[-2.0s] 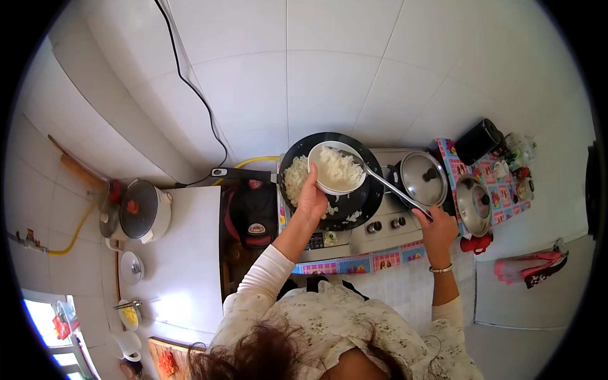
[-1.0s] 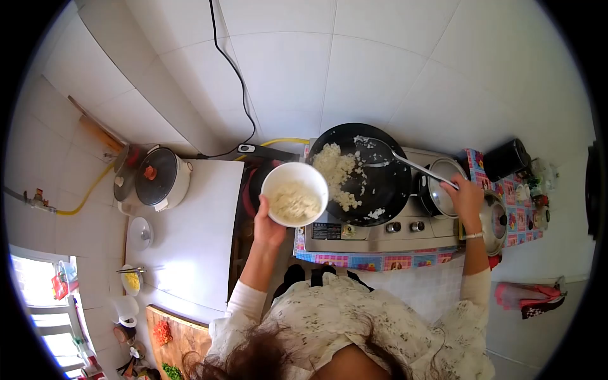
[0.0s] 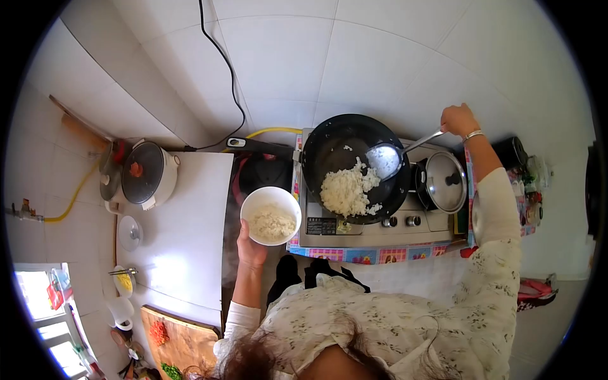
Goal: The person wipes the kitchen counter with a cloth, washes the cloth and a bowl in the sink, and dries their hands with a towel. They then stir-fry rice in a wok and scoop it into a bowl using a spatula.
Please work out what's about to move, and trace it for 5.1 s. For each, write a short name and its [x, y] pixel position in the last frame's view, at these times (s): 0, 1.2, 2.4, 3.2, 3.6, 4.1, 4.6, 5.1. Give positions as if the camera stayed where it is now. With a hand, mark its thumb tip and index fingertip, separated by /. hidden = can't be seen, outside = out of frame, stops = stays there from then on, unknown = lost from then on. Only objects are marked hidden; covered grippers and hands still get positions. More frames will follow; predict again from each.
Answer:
white rice bowl: [271, 216] [279, 199] [359, 159] [327, 177] [295, 194] [279, 204] [275, 210] [271, 216]
long metal spatula: [404, 151] [388, 172] [417, 155] [424, 159] [411, 175] [409, 184] [387, 174] [360, 185]
left hand: [241, 219]/[255, 207] [247, 199]/[263, 187] [326, 148]/[344, 144] [286, 176]/[308, 162] [252, 200]/[278, 182] [241, 211]/[265, 194] unknown
right hand: [444, 130]/[446, 127] [434, 183]/[446, 192] [461, 196]/[476, 197] [473, 192]/[482, 187] [454, 165]/[458, 153] [440, 160]/[438, 149] [434, 161]/[442, 158] [395, 190]/[403, 185]

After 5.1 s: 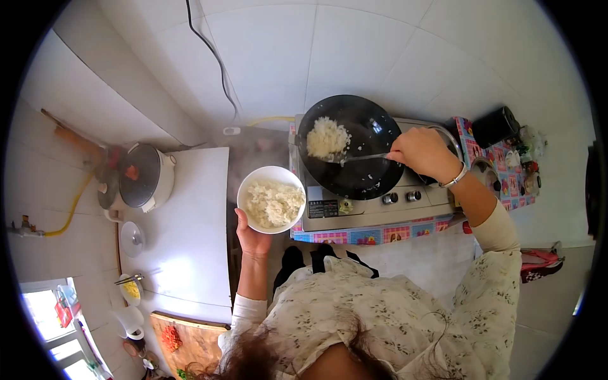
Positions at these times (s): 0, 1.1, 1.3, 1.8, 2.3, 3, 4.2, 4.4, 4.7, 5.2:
white rice bowl: [272, 199] [271, 200] [274, 197] [298, 179] [353, 145] [340, 150] [252, 219] [253, 218] [259, 217] [263, 218]
long metal spatula: [357, 158] [359, 156] [364, 159] [388, 157] [413, 149] [411, 146] [370, 112] [370, 102] [359, 133] [363, 135]
left hand: [234, 209]/[254, 192] [235, 207]/[254, 193] [240, 204]/[258, 189] [261, 180]/[279, 168] [320, 136]/[335, 131] [303, 144]/[322, 137] [219, 233]/[235, 214] [220, 232]/[236, 211] [226, 229]/[242, 210] [232, 230]/[247, 211]
right hand: [393, 158]/[399, 153] [391, 183]/[397, 180] [394, 185]/[401, 183] [421, 196]/[427, 194] [451, 205]/[460, 201] [444, 205]/[450, 202] [417, 117]/[418, 112] [413, 113]/[410, 106] [395, 127]/[394, 126] [389, 123]/[393, 123]

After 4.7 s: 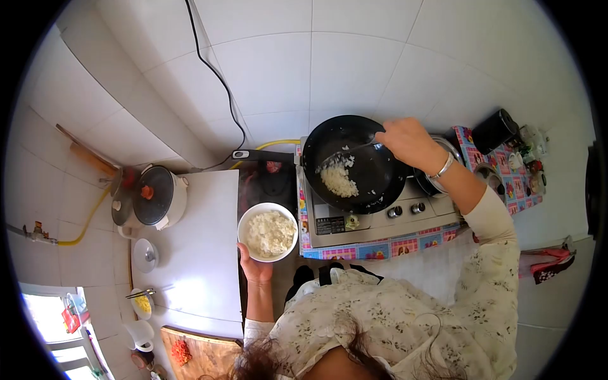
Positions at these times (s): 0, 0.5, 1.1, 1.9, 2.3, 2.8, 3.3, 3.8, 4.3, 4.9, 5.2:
white rice bowl: [268, 232] [272, 233] [279, 227] [287, 206] [292, 205] [292, 203] [292, 201] [289, 201] [284, 200] [273, 200] [296, 204]
long metal spatula: [355, 149] [359, 151] [390, 164] [348, 146] [348, 149] [352, 158] [351, 159] [316, 163] [278, 173] [298, 161] [353, 138]
left hand: [237, 242]/[252, 226] [242, 244]/[257, 227] [251, 233]/[265, 222] [261, 208]/[274, 199] [265, 206]/[277, 199] unknown
right hand: [388, 141]/[387, 140] [382, 137]/[386, 137] [428, 138]/[429, 138] [380, 119]/[387, 116] [379, 121]/[386, 116] [388, 133]/[396, 131] [387, 130]/[396, 128] [349, 126]/[361, 120] [323, 154]/[327, 141] [387, 151]/[401, 134] [435, 139]/[447, 133]

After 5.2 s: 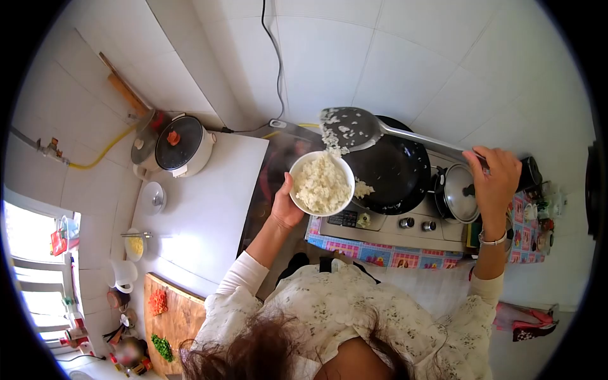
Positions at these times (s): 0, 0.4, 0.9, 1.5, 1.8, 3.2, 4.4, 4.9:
white rice bowl: [321, 183] [364, 191] [372, 193] [344, 193] [330, 193] [330, 211] [318, 213] [326, 215]
long metal spatula: [395, 132] [430, 156] [427, 169] [424, 165] [436, 160] [382, 165] [358, 176] [391, 174]
left hand: [285, 172]/[310, 168] [334, 171]/[353, 173] [344, 173]/[361, 175] unknown
right hand: [468, 154]/[480, 152] [475, 193]/[479, 196] [470, 204]/[473, 206] [470, 203]/[475, 204] [479, 174]/[485, 179] [414, 133]/[419, 130] [417, 164]/[427, 155] [441, 161]/[445, 162]

